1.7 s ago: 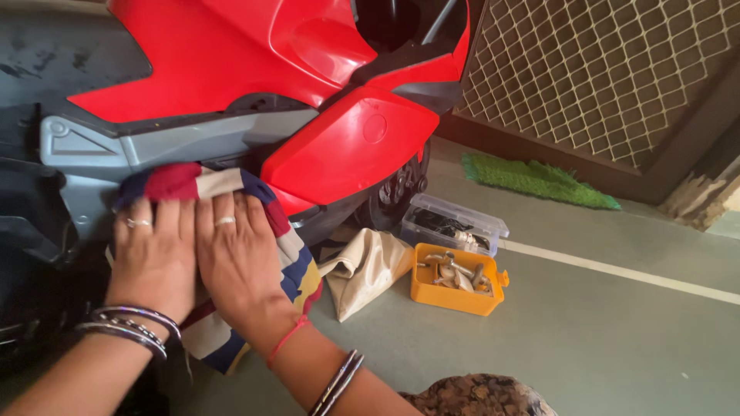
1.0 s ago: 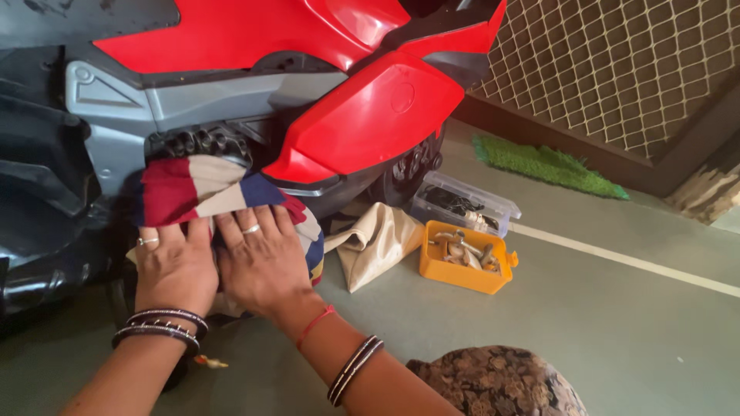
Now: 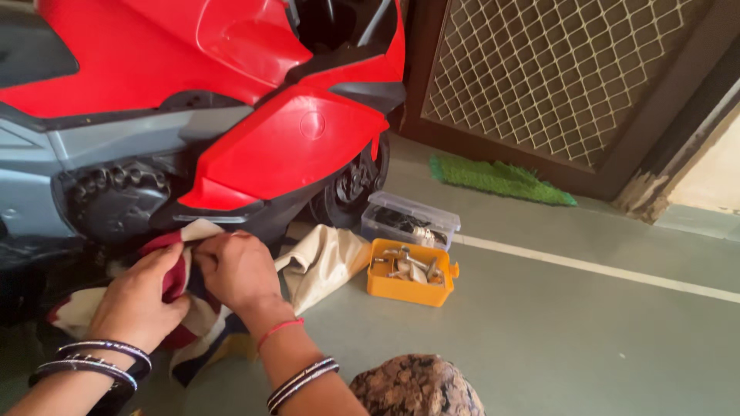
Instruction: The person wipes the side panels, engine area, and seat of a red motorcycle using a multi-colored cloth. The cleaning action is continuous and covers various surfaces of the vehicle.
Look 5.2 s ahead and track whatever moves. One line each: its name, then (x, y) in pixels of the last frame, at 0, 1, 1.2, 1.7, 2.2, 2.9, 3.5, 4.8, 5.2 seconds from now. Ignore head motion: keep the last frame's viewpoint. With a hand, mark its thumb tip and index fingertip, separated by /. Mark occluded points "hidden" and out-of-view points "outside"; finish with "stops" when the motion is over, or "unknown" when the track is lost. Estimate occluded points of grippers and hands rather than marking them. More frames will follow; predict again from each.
multi-colored striped cloth: (185, 300) (233, 229) (258, 192) (276, 190) (308, 194) (323, 214) (327, 175) (295, 216) (260, 156)
left hand: (190, 298)/(177, 237) (198, 235)/(212, 168) (226, 186)/(249, 109) (240, 182)/(281, 121) (280, 176)/(319, 134) (319, 191)/(344, 165) (294, 158)/(332, 118) (279, 189)/(311, 161) (228, 154)/(251, 100)
right hand: (197, 257)/(197, 248) (211, 221)/(221, 174) (239, 162)/(259, 122) (256, 164)/(289, 126) (289, 168)/(324, 135) (325, 177)/(320, 170) (309, 146)/(334, 126) (290, 180)/(297, 178) (260, 124)/(277, 120)

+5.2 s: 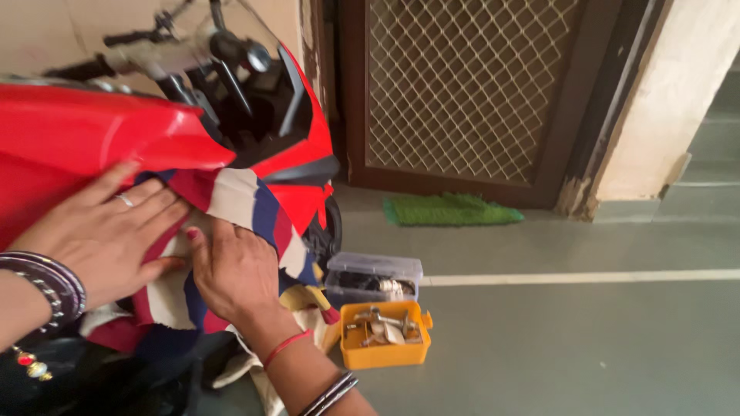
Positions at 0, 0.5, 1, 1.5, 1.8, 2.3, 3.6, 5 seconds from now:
multi-colored striped cloth: (202, 260) (131, 237) (87, 212) (114, 207) (109, 193) (129, 185) outside outside
left hand: (166, 264)/(184, 202) (66, 225)/(79, 145) (14, 176)/(5, 99) (73, 100)/(88, 121) (22, 40)/(72, 81) (49, 90)/(71, 102) outside outside
right hand: (195, 234)/(215, 220) (121, 189)/(146, 167) (10, 99)/(43, 106) (20, 93)/(64, 109) (53, 115)/(70, 118) (58, 92)/(98, 107) outside outside

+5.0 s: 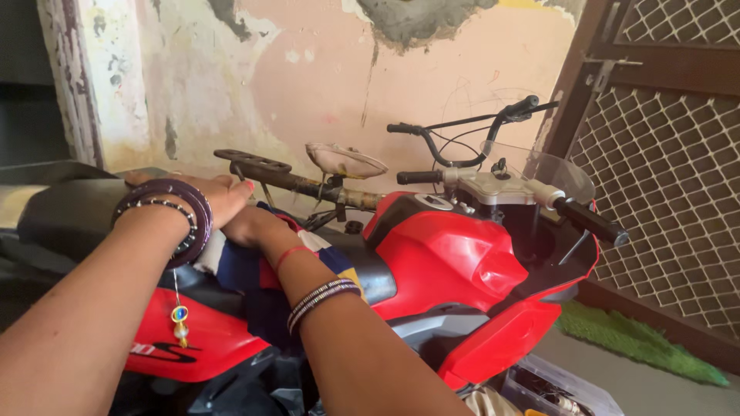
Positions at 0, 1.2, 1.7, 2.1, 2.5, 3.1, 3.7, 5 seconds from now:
multi-colored striped cloth: (272, 272) (272, 283) (171, 271) (187, 276) (203, 292) (154, 271) (179, 274) (177, 270)
left hand: (249, 185)/(227, 179) (191, 187)/(174, 188) (130, 116)/(151, 133) (121, 95)/(139, 111) (98, 183)/(94, 203) (41, 195)/(58, 205) (60, 181)/(64, 196) (41, 192)/(60, 203)
right hand: (214, 216)/(214, 215) (218, 224)/(221, 221) (110, 201)/(105, 200) (93, 195)/(118, 181) (89, 223)/(49, 219) (60, 195)/(81, 192) (48, 208)/(90, 186) outside/(43, 177)

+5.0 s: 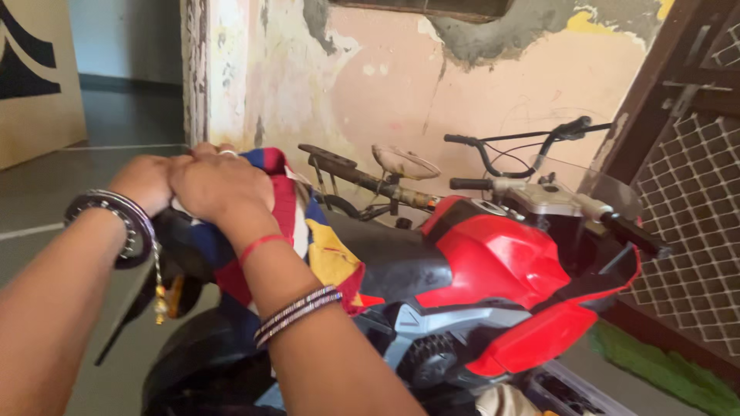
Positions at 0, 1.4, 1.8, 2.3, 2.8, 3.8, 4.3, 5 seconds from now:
multi-colored striped cloth: (272, 237) (170, 242) (196, 245) (199, 235) (205, 270) (149, 269) (149, 266) (166, 252)
left hand: (186, 165)/(193, 174) (151, 188)/(169, 192) (99, 244)/(122, 258) (139, 171)/(153, 194) (215, 155)/(204, 180) (182, 154)/(183, 166) (212, 168)/(198, 191) (196, 169)/(194, 187)
right hand: (178, 155)/(201, 154) (159, 181)/(165, 160) (178, 192)/(177, 178) (206, 143)/(208, 159) (216, 168)/(214, 175) (211, 168)/(221, 171) (228, 167)/(236, 165) (229, 174)/(242, 174)

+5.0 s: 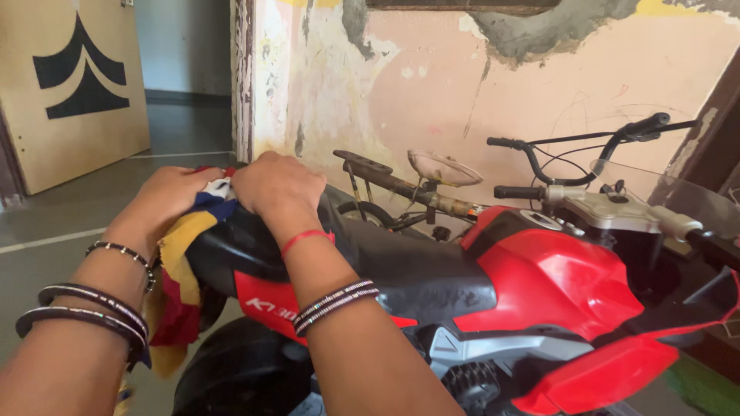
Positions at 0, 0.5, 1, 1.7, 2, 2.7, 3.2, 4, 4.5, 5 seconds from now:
multi-colored striped cloth: (185, 254) (229, 276) (209, 307) (214, 298) (119, 304) (151, 317) (203, 289) (195, 319) (200, 319) outside
left hand: (220, 170)/(219, 190) (224, 214)/(147, 187) (219, 220)/(196, 208) (249, 222)/(238, 206) (211, 216)/(193, 198) (189, 311)/(175, 268) (186, 323)/(171, 285) (175, 279)/(182, 251) (165, 340)/(154, 327) (187, 368)/(186, 348)
right hand: (249, 175)/(264, 175) (247, 169)/(259, 168) (230, 215)/(209, 199) (249, 208)/(252, 204) (162, 248)/(173, 202) (165, 332)/(143, 295) (131, 317)/(139, 264) (134, 352)/(142, 317) (124, 376)/(131, 365) (190, 371)/(209, 338)

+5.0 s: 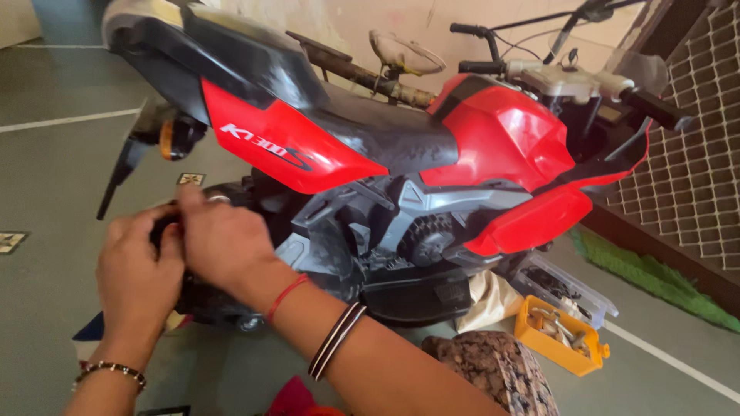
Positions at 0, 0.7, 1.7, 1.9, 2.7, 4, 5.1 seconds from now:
multi-colored striped cloth: (145, 300) (236, 272) (231, 273) (219, 280) (219, 296) (294, 268) (373, 259)
left hand: (174, 230)/(169, 215) (241, 274)/(237, 253) (222, 267)/(215, 249) (220, 291)/(211, 255) (190, 220)/(176, 239) (301, 302)/(302, 251) (344, 242)/(371, 205)
right hand: (179, 228)/(193, 203) (251, 269)/(266, 259) (231, 328)/(239, 257) (222, 311)/(222, 231) (210, 324)/(221, 242) (312, 317)/(306, 269) (366, 256)/(388, 209)

